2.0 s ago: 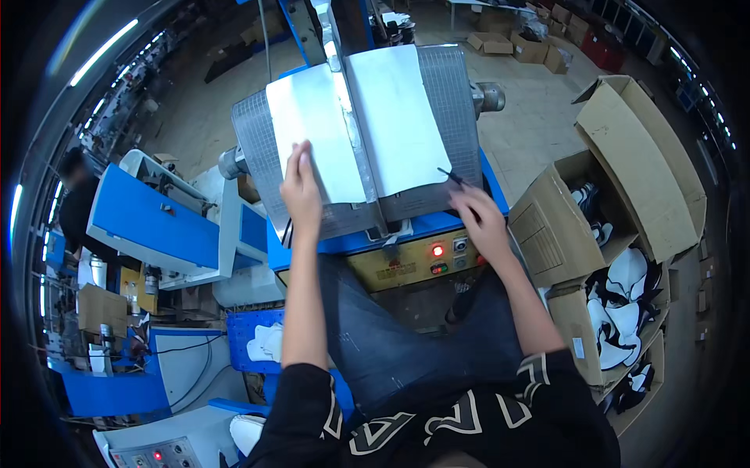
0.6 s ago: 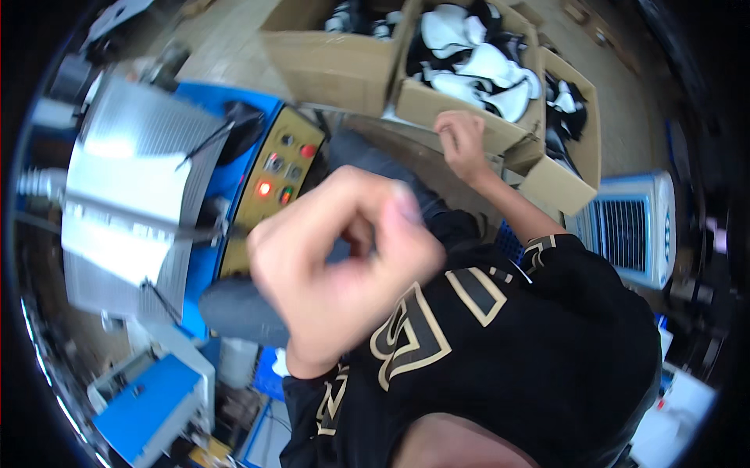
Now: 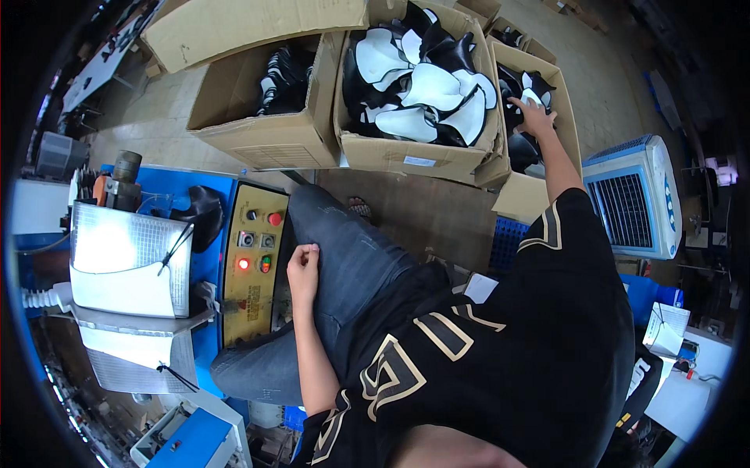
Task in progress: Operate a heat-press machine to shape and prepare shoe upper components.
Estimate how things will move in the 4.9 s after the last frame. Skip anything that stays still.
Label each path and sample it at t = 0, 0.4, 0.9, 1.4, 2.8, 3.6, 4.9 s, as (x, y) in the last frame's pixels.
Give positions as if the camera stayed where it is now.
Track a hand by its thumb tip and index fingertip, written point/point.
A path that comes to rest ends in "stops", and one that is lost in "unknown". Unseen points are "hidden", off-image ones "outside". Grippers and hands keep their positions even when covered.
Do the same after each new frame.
stack of black-and-white shoe uppers: (533, 94) (535, 103) (535, 98) (527, 86) (260, 281) (251, 285) (273, 304)
left hand: (314, 247)/(316, 253) (314, 249)/(317, 254) (317, 249)/(320, 254) (314, 253)/(316, 254) (271, 289)/(260, 273) (259, 289)/(258, 281) (312, 322)/(324, 300)
right hand: (522, 133)/(513, 102) (540, 145)/(532, 136) (509, 103)/(518, 90) (526, 100)/(532, 95) (327, 202)/(313, 181) (320, 207)/(310, 206) (316, 248)/(308, 230)

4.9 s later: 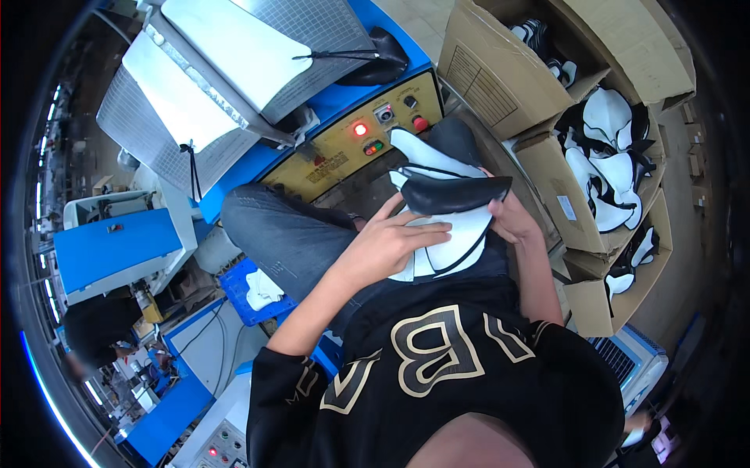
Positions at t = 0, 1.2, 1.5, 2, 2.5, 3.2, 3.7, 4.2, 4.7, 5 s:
stack of black-and-white shoe uppers: (445, 211) (398, 276) (403, 279) (406, 262) (401, 234) (387, 212) (262, 224) (203, 211) (230, 201) (233, 198)
long brown cardboard box: (633, 47) (633, 47) (633, 47) (633, 47) (633, 47) (633, 47) (633, 47) outside (712, 163) (687, 289)
left hand: (410, 244)/(446, 239) (366, 177)/(408, 205) (392, 191)/(409, 199) (387, 295)/(375, 226) (370, 250)/(374, 197) (373, 208)/(358, 193) (252, 240)/(250, 237) (187, 217)/(182, 215) (204, 188)/(194, 191) (204, 190)/(199, 198)
right hand: (485, 195)/(473, 170) (483, 293)/(439, 267) (434, 294)/(426, 232) (439, 261)/(428, 213) (429, 243)/(432, 187) (424, 227)/(428, 179) (503, 126)/(506, 99) (660, 50)/(670, 51) unknown

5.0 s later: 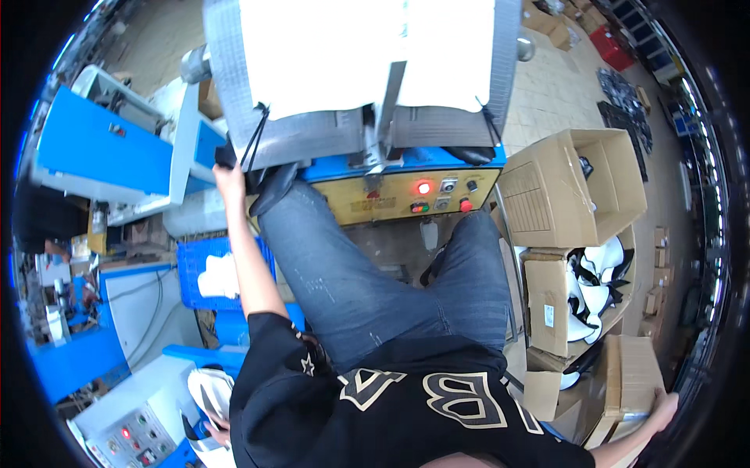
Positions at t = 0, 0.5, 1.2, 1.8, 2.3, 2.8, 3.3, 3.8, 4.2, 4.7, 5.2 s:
stack of black-and-white shoe uppers: (265, 180) (258, 177) (257, 180) (252, 177) (248, 187) (235, 164) (251, 166) (253, 174) stops
long brown cardboard box: (627, 392) (609, 394) hidden hidden (536, 371) stops
black shoe upper with white lining: hidden outside outside (526, 26) hidden hidden hidden hidden hidden hidden hidden
black shoe upper with white lining: (471, 153) (471, 153) (471, 153) (471, 153) (471, 153) (471, 153) (463, 155) (475, 211) (417, 224) (376, 157) (356, 17)
left hand: (241, 155)/(226, 159) (241, 171)/(224, 176) (247, 193)/(248, 185) (240, 172)/(229, 169) (221, 171)/(226, 171) (234, 149)/(213, 159) (255, 154)/(223, 145) (411, 246)/(383, 203) (402, 207)/(403, 208) (353, 136)/(347, 136) outside
right hand: (660, 390)/(663, 400) (634, 399)/(633, 409) outside outside unknown

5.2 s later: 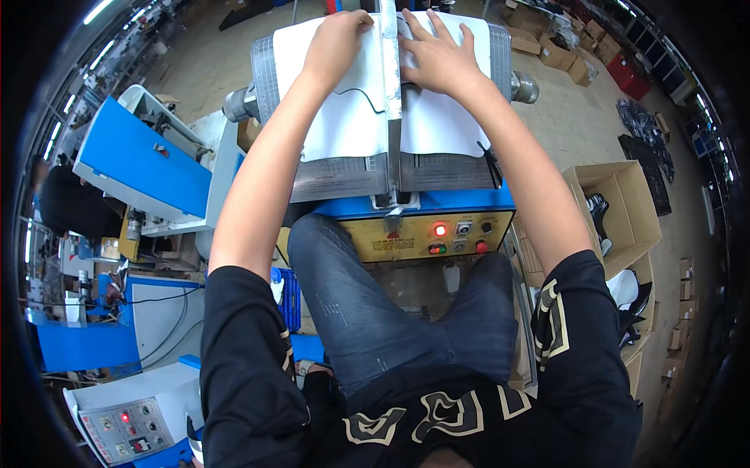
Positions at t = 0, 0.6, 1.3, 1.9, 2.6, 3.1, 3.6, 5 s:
black shoe upper with white lining: (373, 73) (380, 65) (379, 32) (383, 28) (383, 25) hidden hidden hidden
left hand: (365, 32)/(369, 12) (373, 73)/(373, 23) (373, 66)/(384, 25) (366, 55)/(360, 34) (365, 48)/(366, 25) (350, 233)/(356, 252) (395, 286)/(389, 285) (267, 191)/(258, 184)
right hand: (407, 70)/(401, 38) (406, 73)/(399, 20) (401, 58)/(395, 25) (399, 43)/(398, 23) (397, 40)/(394, 13) (484, 268)/(488, 270) (484, 284)/(495, 269) (482, 287)/(488, 276)

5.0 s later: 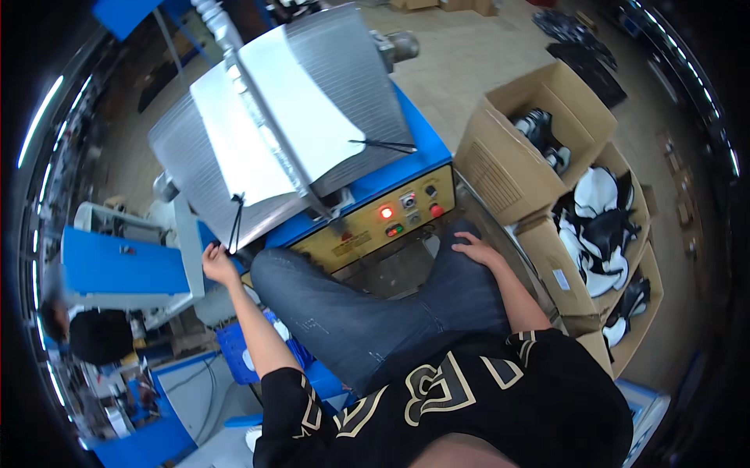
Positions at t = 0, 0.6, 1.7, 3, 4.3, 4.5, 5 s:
black shoe upper with white lining: hidden (215, 281) (413, 297) (405, 247) (410, 239) (411, 230) (402, 224)
left hand: (224, 247)/(214, 245) (202, 305)/(198, 301) (403, 289)/(372, 273) (396, 232)/(394, 233) (397, 227)/(393, 224) (393, 222)/(390, 217) (387, 221)/(385, 212)
right hand: (453, 248)/(456, 235) (456, 246)/(461, 231) (420, 282)/(394, 273) (418, 218)/(416, 209) (547, 217)/(560, 207) (490, 201)/(493, 180) (430, 207)/(430, 204)

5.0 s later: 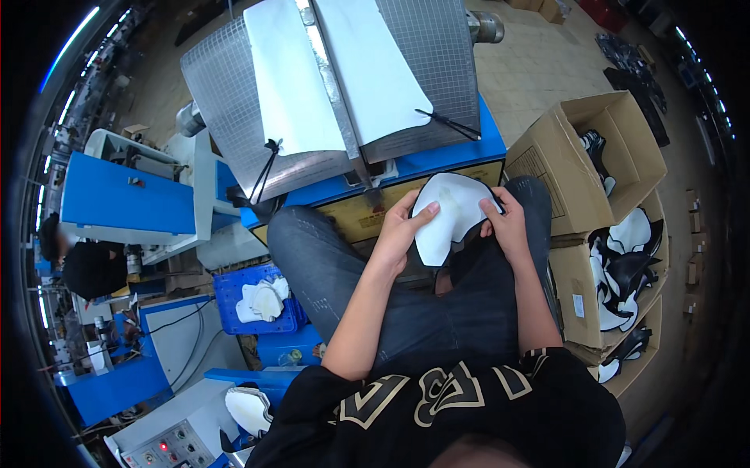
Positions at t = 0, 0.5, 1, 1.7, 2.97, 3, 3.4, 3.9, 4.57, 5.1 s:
black shoe upper with white lining: hidden hidden hidden hidden hidden hidden hidden hidden outside (674, 218)
black shoe upper with white lining: (450, 213) (442, 209) (444, 209) (446, 208) (445, 207) (445, 207) (446, 206) (444, 198) (437, 202) (369, 200)
left hand: (439, 207)/(436, 196) (430, 205)/(427, 190) (435, 206)/(427, 194) (429, 205)/(427, 194) (427, 203)/(428, 194) (427, 203)/(428, 194) (427, 202)/(428, 194) (425, 199)/(425, 189) (420, 198)/(419, 192) (330, 180)/(328, 181)
right hand: (482, 202)/(481, 198) (476, 204)/(475, 201) (482, 203)/(479, 202) (496, 193)/(479, 198) (494, 194)/(480, 201) (494, 194)/(479, 201) (512, 183)/(508, 177) (386, 55)/(385, 39) outside (672, 230)/(698, 238)

